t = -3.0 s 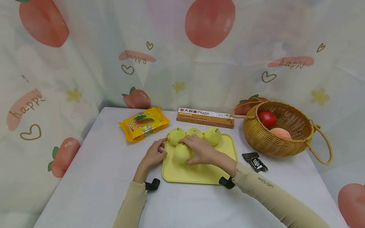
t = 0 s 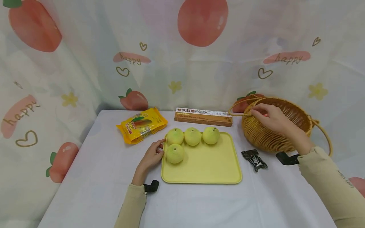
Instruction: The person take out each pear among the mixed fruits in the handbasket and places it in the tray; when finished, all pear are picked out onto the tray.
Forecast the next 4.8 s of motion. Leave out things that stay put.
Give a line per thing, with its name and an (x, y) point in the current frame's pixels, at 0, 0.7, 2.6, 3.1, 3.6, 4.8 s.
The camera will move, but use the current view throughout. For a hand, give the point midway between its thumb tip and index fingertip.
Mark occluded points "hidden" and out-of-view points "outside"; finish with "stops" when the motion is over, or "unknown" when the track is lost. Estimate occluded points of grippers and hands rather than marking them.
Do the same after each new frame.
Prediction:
yellow-green pear: hidden (283, 130) hidden hidden (281, 121) (277, 112)
right hand: (256, 111) (270, 108) unknown

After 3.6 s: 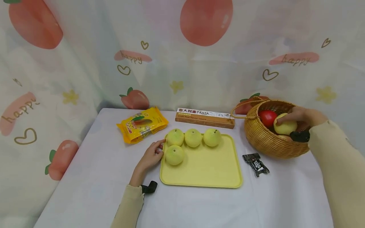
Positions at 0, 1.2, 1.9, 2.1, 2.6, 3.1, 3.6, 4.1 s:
yellow-green pear: (285, 124) (281, 115) (272, 113) (266, 114) (245, 121) (222, 128) (203, 143) (196, 154)
right hand: (288, 122) (285, 111) (276, 110) (270, 112) (249, 119) (227, 128) (208, 143) (200, 155)

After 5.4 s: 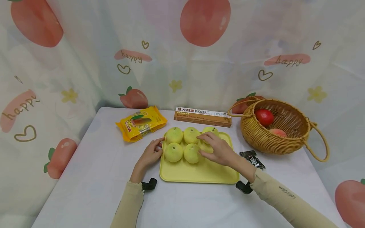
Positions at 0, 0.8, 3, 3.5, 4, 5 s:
yellow-green pear: hidden hidden hidden hidden (263, 126) (267, 111)
right hand: (205, 145) (239, 118) unknown

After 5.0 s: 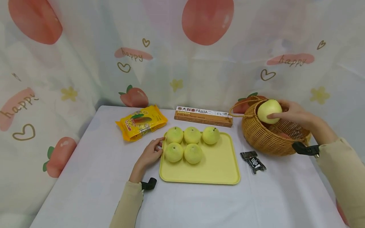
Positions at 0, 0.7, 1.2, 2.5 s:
yellow-green pear: (269, 111) (256, 119) (240, 133) hidden
right hand: (275, 109) (262, 119) (245, 133) unknown

